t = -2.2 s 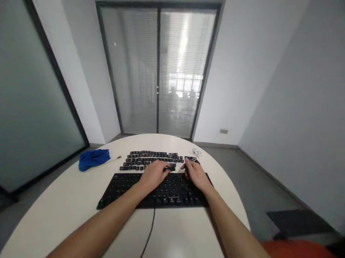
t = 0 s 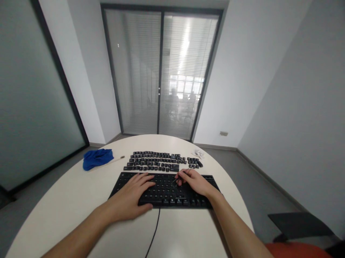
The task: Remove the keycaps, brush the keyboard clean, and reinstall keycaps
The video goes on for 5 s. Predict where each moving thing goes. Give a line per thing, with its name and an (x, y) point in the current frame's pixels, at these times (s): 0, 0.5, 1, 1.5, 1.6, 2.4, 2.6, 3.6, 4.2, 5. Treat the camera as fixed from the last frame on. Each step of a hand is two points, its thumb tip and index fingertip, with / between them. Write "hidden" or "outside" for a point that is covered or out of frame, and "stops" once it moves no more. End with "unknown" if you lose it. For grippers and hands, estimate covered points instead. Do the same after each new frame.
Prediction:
black keyboard: (163, 191) (180, 195) (189, 196) (192, 194) stops
wire keycap puller: (180, 176) (195, 175) (153, 181) (154, 188) (155, 187) (153, 187) (151, 188) (147, 185) (137, 194) (146, 180)
left hand: (150, 206)/(157, 185) (136, 217)/(150, 189) (132, 212)/(143, 189) (139, 213)/(145, 190) (139, 212)/(145, 189) (131, 215)/(144, 190) (130, 215)/(143, 190) (130, 214)/(143, 190) (130, 215)/(142, 190) (132, 212)/(140, 196)
right hand: (178, 171)/(175, 179) (188, 169)/(190, 178) (150, 174)/(149, 182) (144, 192)/(141, 195) (145, 191)/(143, 194) (144, 192)/(143, 194) (142, 194)/(140, 195) (141, 190)/(140, 193) (131, 202)/(132, 202) (140, 180)/(141, 185)

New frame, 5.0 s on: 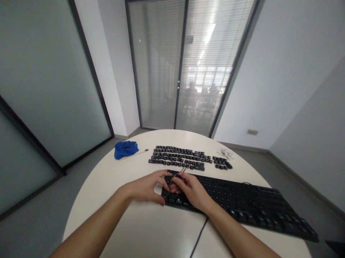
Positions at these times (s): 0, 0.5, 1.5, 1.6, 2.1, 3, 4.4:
wire keycap puller: (177, 178) (175, 185) (172, 190) (172, 190) (175, 181) (174, 183) (192, 169)
left hand: (163, 207)/(170, 193) (162, 208)/(167, 193) (160, 209)/(167, 193) (160, 209)/(167, 194) (162, 207)/(168, 194) (162, 207)/(169, 195) (175, 172)/(178, 175)
right hand: (172, 177)/(170, 182) (170, 189)/(168, 193) (167, 195)/(166, 195) (166, 197)/(166, 196) (169, 184)/(167, 188) (169, 189)/(167, 194) (186, 171)/(181, 173)

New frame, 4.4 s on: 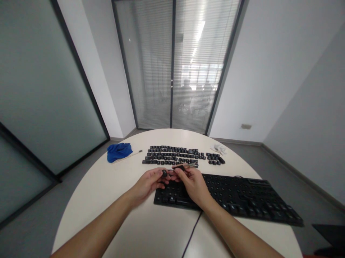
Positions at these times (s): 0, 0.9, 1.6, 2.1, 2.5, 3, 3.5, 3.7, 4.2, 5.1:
left hand: (164, 171)/(168, 174) (165, 171)/(168, 177) (166, 175)/(172, 174) (169, 173)/(175, 173) (170, 172)/(174, 177) (169, 172)/(172, 173) (172, 179)/(170, 169) (172, 178)/(170, 171) (170, 172)/(166, 174) (171, 176)/(171, 176)
right hand: (174, 169)/(170, 171) (175, 171)/(170, 172) (176, 170)/(170, 172) (176, 169)/(170, 172) (176, 169)/(171, 173) (176, 167)/(175, 168) (177, 166)/(177, 169) (176, 167)/(177, 170) (171, 172)/(174, 176) (172, 173)/(173, 176)

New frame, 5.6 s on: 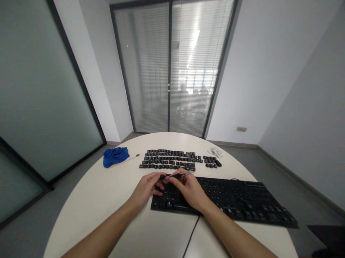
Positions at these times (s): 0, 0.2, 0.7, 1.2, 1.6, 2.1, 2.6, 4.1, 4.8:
wire keycap puller: (177, 176) (176, 178) (177, 182) (175, 185) (174, 185) (172, 183) (168, 185) (170, 183) (177, 176)
small black keycap: (162, 178) (161, 176) (148, 172) (140, 172) stops
small black keycap: (161, 204) (161, 204) (161, 204) (161, 204) (161, 204) (161, 204) (161, 204) (161, 204) (163, 188)
left hand: (163, 174)/(167, 175) (161, 176)/(162, 170) (148, 175)/(151, 171) (138, 173)/(141, 171) (136, 173)/(139, 167) (156, 193)/(160, 182) (154, 207)/(161, 190) (162, 214)/(166, 202) (164, 192)/(168, 188)
right hand: (169, 178)/(169, 180) (168, 180)/(166, 179) (169, 185)/(169, 186) (168, 188)/(167, 192) (168, 188)/(166, 192) (166, 187)/(164, 191) (162, 190)/(163, 193) (162, 188)/(163, 195) (169, 176)/(167, 180)

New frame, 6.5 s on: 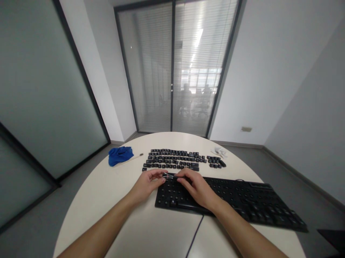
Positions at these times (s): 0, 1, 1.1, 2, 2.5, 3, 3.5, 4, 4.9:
wire keycap puller: (175, 176) (174, 177) (174, 177) (175, 179) (175, 182) (178, 186) stops
small black keycap: (164, 176) (163, 175) (163, 175) (162, 175) (162, 177) (156, 176) (155, 177) (154, 176) (149, 169)
left hand: (167, 179)/(168, 173) (166, 178)/(167, 172) (167, 180)/(168, 174) (166, 178)/(164, 174) (165, 174)/(165, 175) (158, 178)/(161, 169) (156, 181)/(160, 169) (153, 179)/(157, 168) (149, 171)/(153, 165)
right hand: (178, 178)/(175, 179) (178, 179)/(175, 180) (178, 180)/(175, 181) (176, 181)/(174, 181) (176, 183)/(173, 182) (178, 188)/(174, 189) (178, 189)/(174, 189) (178, 189)/(175, 189) (177, 187)/(179, 183)

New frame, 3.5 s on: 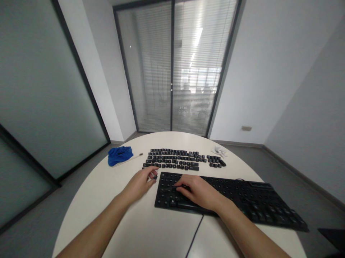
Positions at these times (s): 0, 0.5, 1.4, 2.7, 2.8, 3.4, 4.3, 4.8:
wire keycap puller: (178, 186) (178, 187) (178, 185) (176, 190) (176, 190) (179, 185) (175, 182) (179, 178)
small black keycap: (155, 176) (154, 176) (149, 168) stops
left hand: (155, 180)/(159, 169) (152, 179)/(157, 168) (149, 171)/(153, 165) (167, 213)/(176, 194) (168, 214)/(177, 194) (173, 210)/(178, 199) (173, 210)/(175, 201) (172, 198)/(175, 195)
right hand: (178, 188)/(174, 189) (178, 189)/(174, 189) (177, 187)/(178, 183) (169, 198)/(170, 199) (171, 195)/(172, 198) (177, 177)/(176, 185) (172, 188)/(172, 192) (175, 184)/(173, 185)

